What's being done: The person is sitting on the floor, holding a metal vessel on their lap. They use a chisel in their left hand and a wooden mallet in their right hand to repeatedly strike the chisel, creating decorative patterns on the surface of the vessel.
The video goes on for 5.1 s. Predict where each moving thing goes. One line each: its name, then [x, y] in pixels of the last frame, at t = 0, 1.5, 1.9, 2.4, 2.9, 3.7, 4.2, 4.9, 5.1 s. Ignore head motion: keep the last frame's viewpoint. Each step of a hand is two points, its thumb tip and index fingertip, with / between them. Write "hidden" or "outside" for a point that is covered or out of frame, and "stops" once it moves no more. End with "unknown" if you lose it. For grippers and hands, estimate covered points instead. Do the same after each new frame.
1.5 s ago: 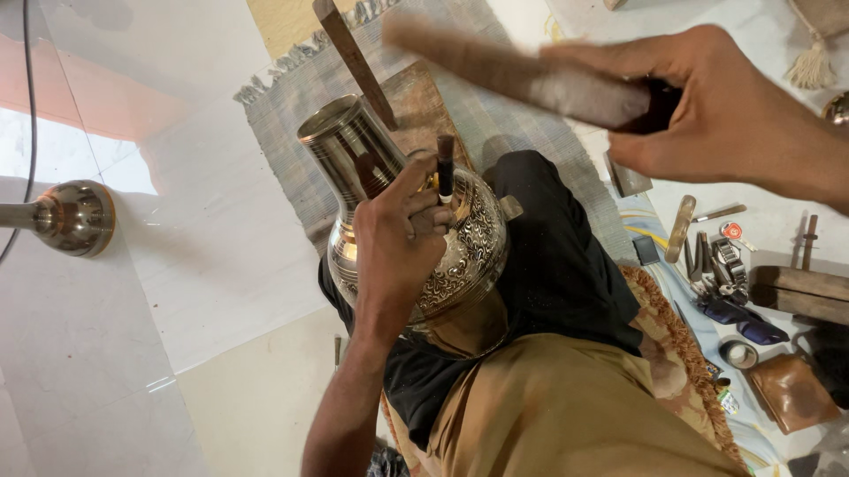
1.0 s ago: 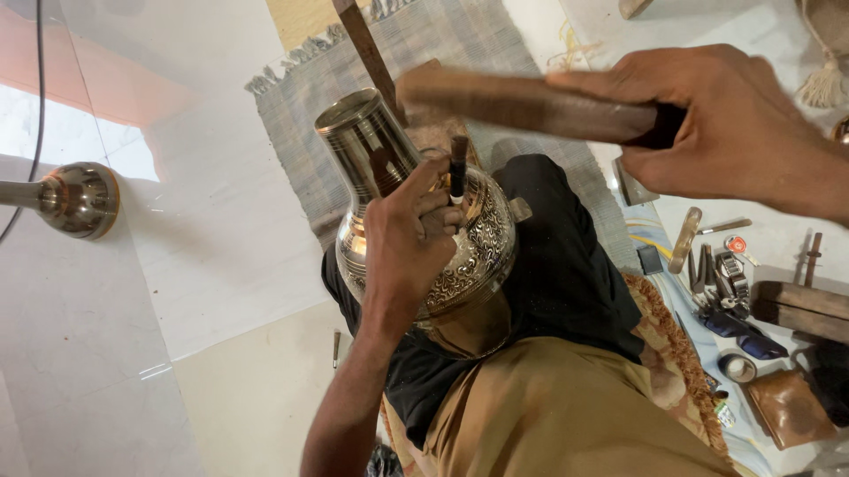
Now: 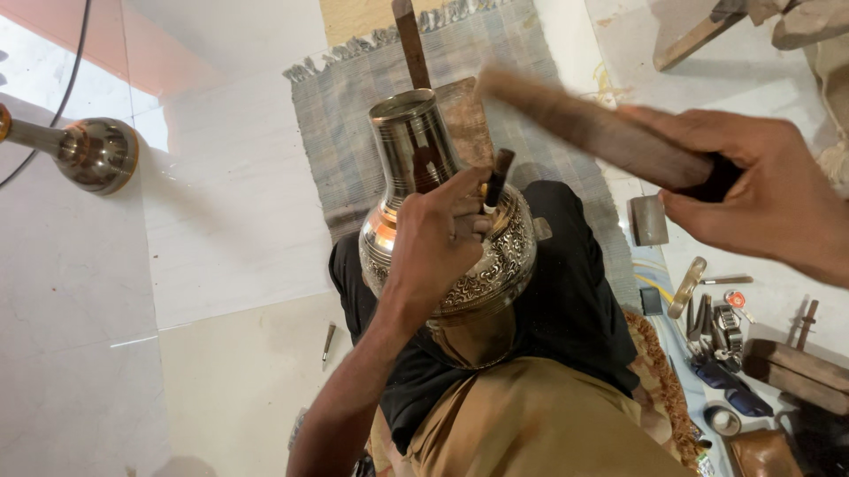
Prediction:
wooden mallet stick: [604, 133] [634, 144] [630, 152] [624, 170] [627, 204] [654, 173] [674, 179] [637, 196] [647, 191]
dark metal chisel: [497, 182] [497, 189] [499, 192] [493, 195] [496, 203] [500, 207] [506, 200] [506, 207] [501, 206]
left hand: [468, 234]/[485, 171] [461, 235]/[489, 180] [457, 240]/[488, 181] [455, 234]/[483, 187] [454, 248]/[483, 193] [457, 243]/[491, 201] [462, 240]/[492, 201] [468, 240]/[495, 203] [459, 240]/[490, 200]
right hand: [678, 203]/[637, 119] [695, 218]/[664, 130] [681, 240]/[659, 150] [683, 246]/[655, 174] [678, 266]/[649, 189] [665, 257]/[656, 185] [666, 268]/[650, 191] [665, 258]/[659, 182] [670, 262]/[672, 190]

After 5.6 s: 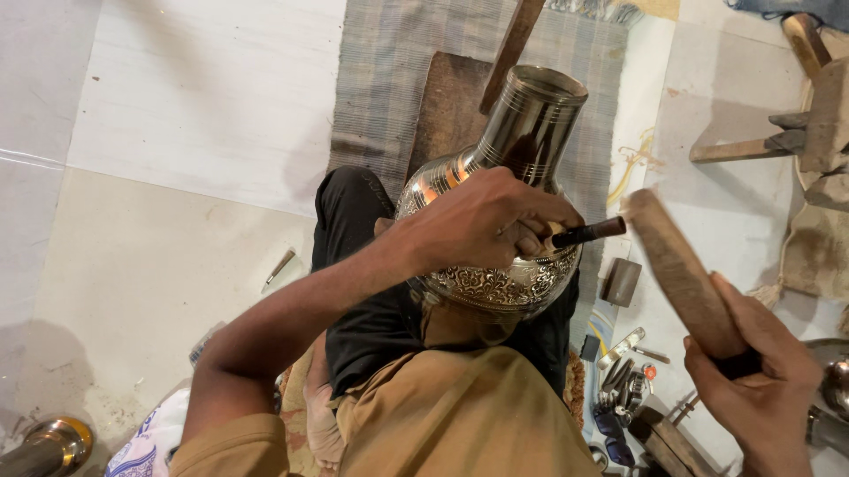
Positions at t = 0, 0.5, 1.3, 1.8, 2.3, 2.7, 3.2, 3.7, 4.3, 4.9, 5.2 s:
wooden mallet stick: [686, 281] [699, 287] [690, 285] [667, 293] [724, 294] [697, 301] [676, 312] [623, 285] [635, 289] [662, 288] [651, 284]
dark metal chisel: [584, 235] [580, 232] [575, 235] [571, 241] [554, 243] [551, 242] [550, 258] [530, 259] [530, 255] [538, 245] [538, 248]
engraved metal vessel: [494, 221] [492, 220] [489, 223] [493, 225] [517, 231] [520, 228] [519, 245] stops
left hand: [515, 241]/[579, 224] [512, 243]/[569, 221] [503, 240]/[562, 224] [512, 244]/[566, 235] [505, 229]/[556, 233] [512, 224]/[555, 229] [498, 240]/[554, 246] [494, 238]/[540, 241] [489, 251]/[541, 236] [493, 250]/[541, 230] [489, 234]/[539, 236]
right hand: [691, 350]/[721, 289] [683, 346]/[714, 291] [680, 350]/[717, 294] [666, 355]/[695, 293] [672, 350]/[717, 294] [672, 355]/[724, 303] [663, 362]/[714, 300] [658, 352]/[672, 281] [660, 363]/[674, 288] [674, 355]/[703, 289] [675, 352]/[689, 280]

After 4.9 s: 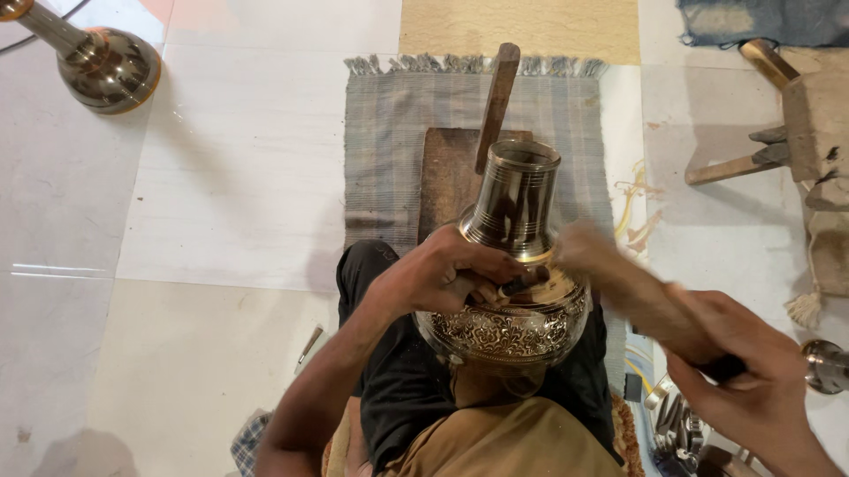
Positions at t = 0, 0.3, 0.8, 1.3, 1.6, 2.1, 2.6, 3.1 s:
wooden mallet stick: [643, 299] [635, 297] [684, 292] [647, 303] [642, 294] [663, 297] [626, 298] [661, 288]
left hand: [485, 293]/[521, 268] [479, 280]/[522, 273] [469, 273]/[521, 261] [485, 282]/[518, 265] [483, 278]/[521, 262] [482, 285]/[517, 271] [479, 282]/[517, 265] [473, 276]/[514, 262]
right hand: [673, 361]/[677, 293] [676, 358]/[667, 288] [675, 350]/[695, 281] [678, 362]/[678, 294] [683, 359]/[670, 302] [672, 351]/[692, 274] [669, 346]/[653, 286] [672, 345]/[690, 290]

